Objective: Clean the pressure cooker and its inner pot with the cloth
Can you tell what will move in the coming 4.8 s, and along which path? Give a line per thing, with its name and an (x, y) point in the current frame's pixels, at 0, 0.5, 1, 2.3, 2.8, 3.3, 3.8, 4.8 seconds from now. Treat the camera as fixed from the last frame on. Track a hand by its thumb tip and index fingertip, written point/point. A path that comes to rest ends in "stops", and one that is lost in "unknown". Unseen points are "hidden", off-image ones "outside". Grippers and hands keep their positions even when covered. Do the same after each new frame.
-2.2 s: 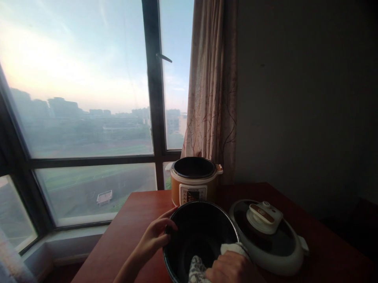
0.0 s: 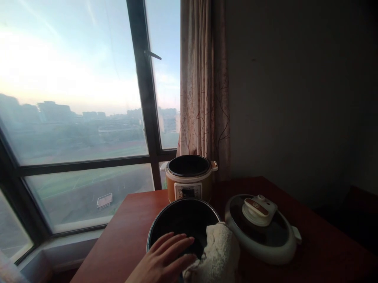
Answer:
black inner pot: (185, 238) (185, 238) (185, 238) (188, 247) (189, 247) (189, 246) (188, 247) (187, 249)
white patterned cloth: (211, 254) (214, 251) (176, 231) hidden hidden (209, 244) (204, 277) (213, 248)
left hand: (179, 278)/(202, 262) (211, 281)/(212, 231) (179, 217)/(185, 212) unknown

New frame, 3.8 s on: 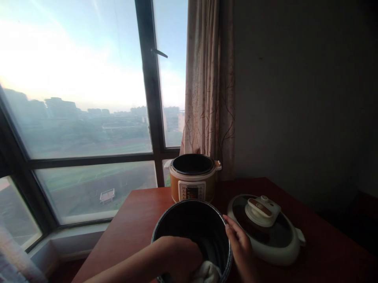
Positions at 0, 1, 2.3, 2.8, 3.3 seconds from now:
white patterned cloth: (207, 273) (216, 245) (213, 264) (217, 251) (218, 237)
left hand: outside/(184, 281) (210, 266)/(212, 260) outside/(193, 274) (208, 281)/(205, 273) (220, 260)/(219, 251)
right hand: (227, 223)/(223, 217) (226, 222)/(221, 217) (226, 217)/(222, 212) (234, 216)/(229, 214) (235, 240)/(230, 231)

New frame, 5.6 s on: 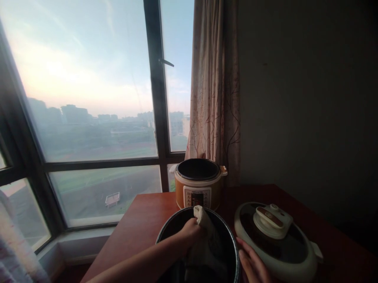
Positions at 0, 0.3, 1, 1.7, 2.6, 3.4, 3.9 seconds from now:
white patterned cloth: (202, 236) (218, 245) (223, 256) (213, 277) (211, 245) (225, 262) (224, 260)
left hand: (205, 236)/(213, 232) (209, 269)/(214, 264) (208, 273)/(211, 265) outside (209, 249)/(211, 246) (218, 282)/(215, 276) outside/(209, 279)

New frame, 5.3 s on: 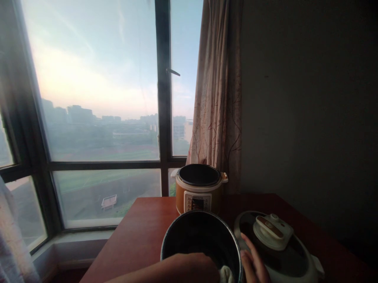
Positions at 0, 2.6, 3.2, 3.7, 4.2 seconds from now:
white patterned cloth: (226, 275) hidden (226, 256) (225, 262) (223, 268)
left hand: outside outside (219, 279)/(222, 276) unknown
right hand: (242, 248)/(239, 236) (239, 239)/(238, 231) (234, 236)/(231, 230) (239, 250)/(233, 243) (240, 253)/(237, 239)

